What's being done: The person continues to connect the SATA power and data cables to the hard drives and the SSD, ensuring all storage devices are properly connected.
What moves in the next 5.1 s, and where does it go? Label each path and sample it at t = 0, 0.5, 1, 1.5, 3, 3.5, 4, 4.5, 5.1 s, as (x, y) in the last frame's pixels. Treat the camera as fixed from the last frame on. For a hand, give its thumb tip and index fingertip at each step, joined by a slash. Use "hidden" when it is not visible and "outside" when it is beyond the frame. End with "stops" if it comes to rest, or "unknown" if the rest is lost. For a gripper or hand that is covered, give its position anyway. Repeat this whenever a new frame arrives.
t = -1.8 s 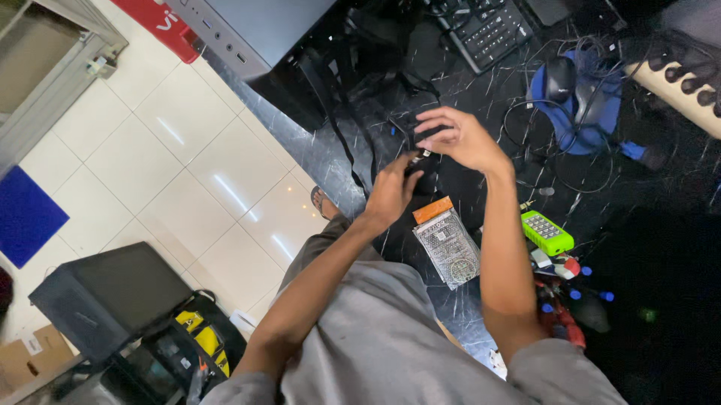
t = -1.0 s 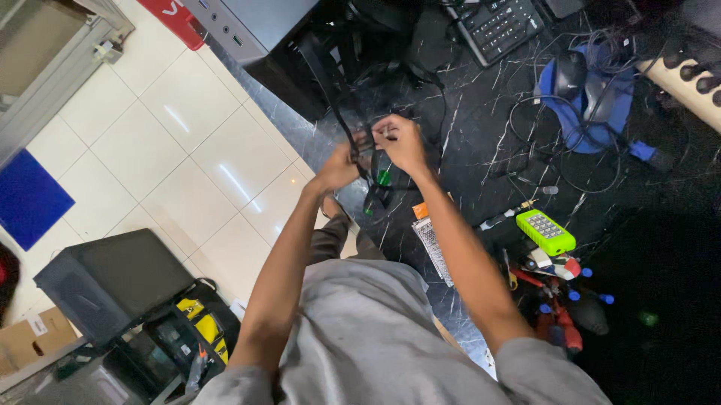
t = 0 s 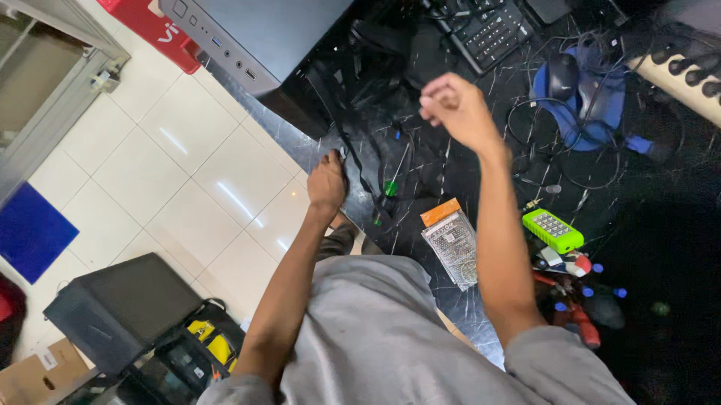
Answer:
flat black SATA power cable: (351, 155) (371, 169) (382, 178) (378, 178) (351, 203) (328, 241) (303, 280) (326, 246) (335, 187)
left hand: (338, 166)/(338, 160) (403, 181)/(381, 174) (389, 176)/(379, 178) (393, 171)/(366, 153) (378, 212)/(391, 190) (305, 198)/(314, 215) (278, 231)/(282, 256) (289, 225)/(285, 244) (333, 171)/(334, 152)
right hand: (424, 108)/(425, 103) (407, 170)/(414, 166) (438, 151)/(443, 147) (408, 157)/(417, 147) (448, 143)/(457, 130) (405, 209)/(431, 202) (350, 289)/(297, 285) (413, 201)/(401, 207) (355, 206)/(349, 188)

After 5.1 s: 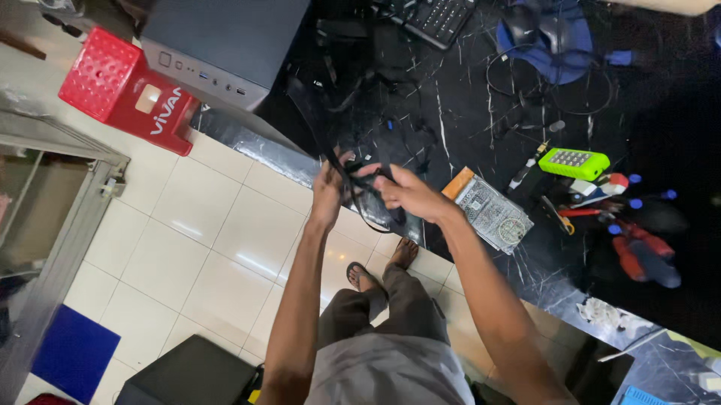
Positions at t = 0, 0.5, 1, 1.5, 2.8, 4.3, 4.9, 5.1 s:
flat black SATA power cable: (351, 182) (344, 163) (352, 163) (347, 148) (343, 133) (344, 127) (340, 148) (341, 149)
left hand: (345, 171)/(340, 155) (339, 142)/(332, 126) (348, 142)/(336, 121) (345, 139)/(333, 117) (343, 131)/(335, 125) (344, 119)/(343, 112) (341, 146)/(338, 128) (351, 140)/(343, 122)
right hand: (377, 188)/(366, 175) (361, 173)/(357, 163) (369, 172)/(361, 158) (368, 169)/(356, 147) (367, 137)/(354, 136) (361, 134)/(347, 127) (345, 125)/(337, 123) (344, 121)/(352, 122)

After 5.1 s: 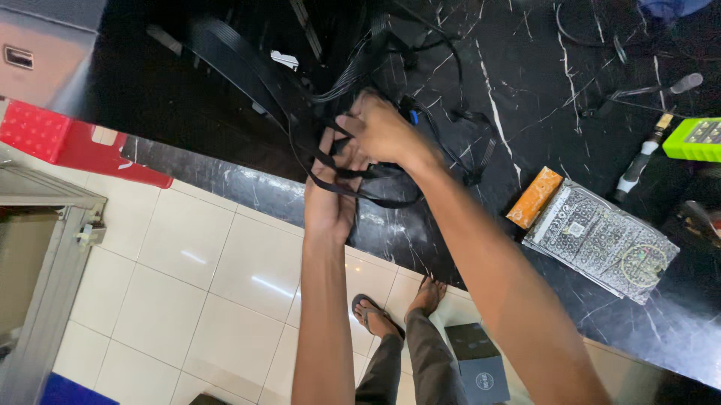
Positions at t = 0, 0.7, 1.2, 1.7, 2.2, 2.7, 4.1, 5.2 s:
flat black SATA power cable: (340, 166) (350, 159) (351, 156) (342, 148) (340, 149) (346, 139) (344, 131) (314, 175)
left hand: (354, 151)/(337, 124) (339, 134)/(339, 133) (341, 144)/(343, 139) (332, 128)/(342, 134) (349, 129)/(355, 137) (331, 118)/(345, 115) (322, 123)/(338, 104) (351, 194)/(299, 194)
right hand: (339, 122)/(352, 122) (336, 125)/(336, 120) (338, 128)/(342, 131) (326, 118)/(335, 113) (340, 120)/(336, 106) (364, 134)/(364, 120) (364, 128)/(358, 125) (348, 99)/(342, 102)

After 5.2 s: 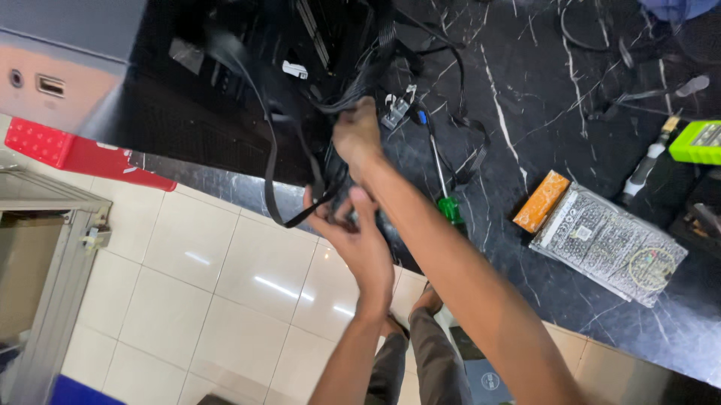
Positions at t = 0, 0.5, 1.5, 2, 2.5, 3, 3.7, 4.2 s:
flat black SATA power cable: (324, 180) (338, 159) (328, 167) (338, 176) (340, 167) (314, 172) stops
round black cable with blue connector: (422, 116) (422, 116) (422, 116) (424, 117) (465, 92) (523, 82) (505, 10) outside
left hand: (361, 198)/(308, 199) (340, 181)/(327, 170) (332, 173)/(347, 170) (412, 158)/(398, 158) (403, 165)/(417, 182) (372, 152)/(386, 135) (454, 94)/(472, 57) (469, 93)/(436, 41)
right hand: (356, 103)/(350, 106) (356, 152)/(369, 137) (353, 142)/(344, 107) (418, 130)/(421, 113) (458, 103)/(458, 88) (511, 89)/(513, 77) outside outside

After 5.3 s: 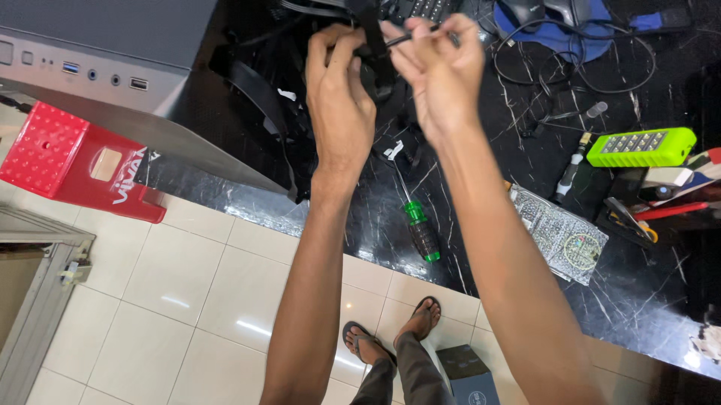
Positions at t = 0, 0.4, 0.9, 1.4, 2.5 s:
round black cable with blue connector: (411, 36) (381, 87) (340, 88) (348, 219) (322, 174)
wide black ribbon power cable: (370, 28) (365, 35) (352, 21) (331, 67) (331, 67)
left hand: (351, 79)/(367, 47) (353, 98)/(361, 43) (327, 158)/(345, 121) (396, 280)/(404, 260) (375, 257)/(379, 239)
right hand: (417, 33)/(439, 35) (375, 32)/(380, 34) (355, 42)/(365, 25) (426, 157)/(398, 114) (351, 158)/(340, 166)

